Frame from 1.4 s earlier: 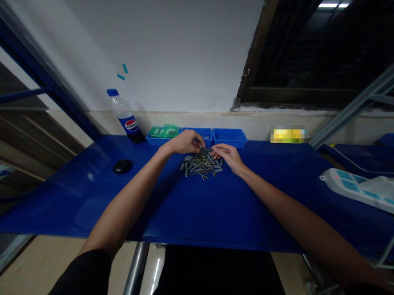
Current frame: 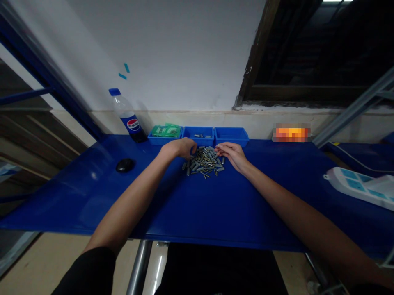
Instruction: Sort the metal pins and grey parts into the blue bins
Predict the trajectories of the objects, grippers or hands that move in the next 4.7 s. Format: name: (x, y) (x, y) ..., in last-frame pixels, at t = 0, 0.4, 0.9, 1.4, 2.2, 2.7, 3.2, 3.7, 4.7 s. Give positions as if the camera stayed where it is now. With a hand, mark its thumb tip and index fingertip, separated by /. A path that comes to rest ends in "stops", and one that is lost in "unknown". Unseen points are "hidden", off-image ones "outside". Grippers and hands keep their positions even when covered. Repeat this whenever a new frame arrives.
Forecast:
grey plastic wall plug: hidden hidden (194, 148) (203, 144) hidden hidden hidden hidden hidden
grey plastic wall plug: hidden hidden hidden hidden hidden (193, 149) (205, 147) hidden hidden
left hand: (187, 160)/(193, 155) (185, 158)/(191, 155) (190, 150)/(194, 149) (203, 145)/(206, 145) (191, 155)/(196, 154) (189, 152)/(195, 150) (207, 149)/(206, 149) (201, 140)/(205, 137) (187, 164)/(192, 158)

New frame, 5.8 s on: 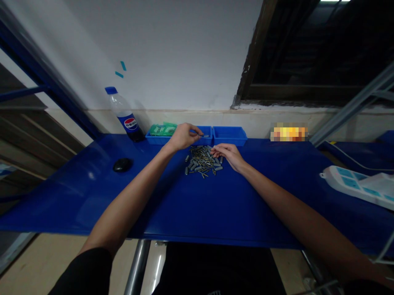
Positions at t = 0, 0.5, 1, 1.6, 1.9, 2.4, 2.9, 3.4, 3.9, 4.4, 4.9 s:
grey plastic wall plug: hidden hidden hidden hidden hidden hidden hidden hidden (191, 159) (201, 143) hidden
left hand: (200, 138)/(203, 136) (185, 159)/(192, 152) (183, 159)/(190, 156) (186, 158)/(190, 155) (192, 148)/(198, 149) (198, 136)/(201, 132) (190, 163)/(194, 153) (191, 165)/(195, 157) (189, 159)/(195, 154) (200, 144)/(203, 142) (198, 149)/(201, 146)

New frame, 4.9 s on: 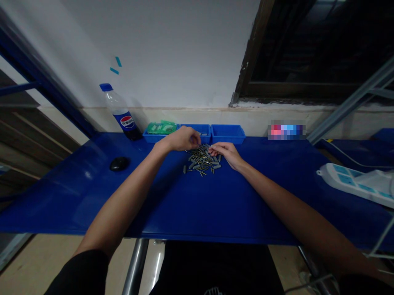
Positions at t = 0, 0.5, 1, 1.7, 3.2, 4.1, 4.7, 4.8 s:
grey plastic wall plug: (184, 170) (184, 170) (184, 170) (184, 170) (185, 169) (200, 150) hidden hidden
left hand: (196, 147)/(200, 145) (186, 164)/(192, 158) (189, 160)/(192, 158) (185, 154)/(191, 154) (187, 171)/(196, 151) (197, 152)/(201, 152) (200, 137)/(201, 131) (197, 152)/(198, 146)

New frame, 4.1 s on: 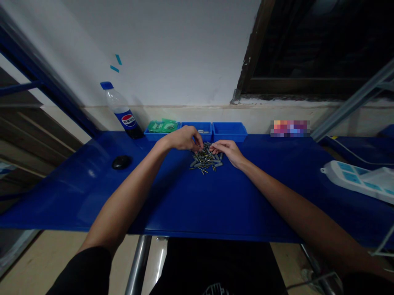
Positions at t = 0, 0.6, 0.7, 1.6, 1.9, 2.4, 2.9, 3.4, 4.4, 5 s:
grey plastic wall plug: hidden hidden (192, 164) (192, 164) (191, 163) (192, 160) (202, 142) hidden hidden hidden
left hand: (198, 150)/(202, 150) (201, 135)/(202, 128) (197, 150)/(199, 144) (193, 160)/(196, 155) (190, 163)/(197, 156) (189, 159)/(197, 154) (200, 140)/(205, 142) (200, 139)/(202, 137) (189, 156)/(194, 156) (192, 150)/(194, 151)

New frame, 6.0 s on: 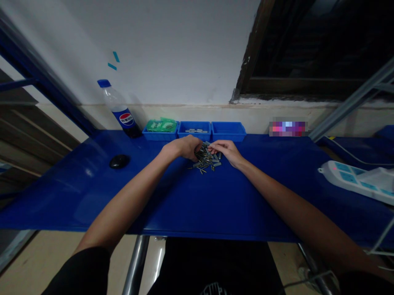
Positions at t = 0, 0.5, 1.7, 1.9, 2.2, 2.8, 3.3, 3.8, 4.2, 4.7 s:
left hand: (195, 161)/(197, 153) (190, 159)/(197, 153) (199, 149)/(196, 151) (197, 139)/(198, 138) (194, 135)/(198, 131) (203, 153)/(204, 153) (204, 147)/(207, 146) (196, 130)/(198, 128) (194, 167)/(199, 162) (192, 164)/(195, 165)

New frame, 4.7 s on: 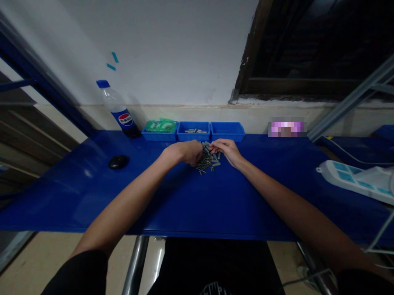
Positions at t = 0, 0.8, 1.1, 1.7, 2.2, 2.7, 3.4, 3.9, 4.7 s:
grey plastic wall plug: hidden hidden hidden (216, 165) (216, 165) (216, 165) (219, 162) (217, 156) (217, 144)
left hand: (191, 164)/(194, 165) (206, 146)/(208, 146) (208, 148)/(207, 150) (200, 132)/(200, 121) (194, 163)/(198, 162) (195, 166)/(200, 164) (198, 168)/(202, 166) (197, 162)/(200, 164) (211, 142)/(214, 140)
right hand: (212, 143)/(210, 147) (211, 144)/(211, 148) (211, 144)/(210, 148) (211, 144)/(209, 147) (211, 144)/(209, 147) (211, 146)/(212, 148) (216, 164)/(217, 158) (214, 158)/(217, 152) (217, 144)/(220, 144)

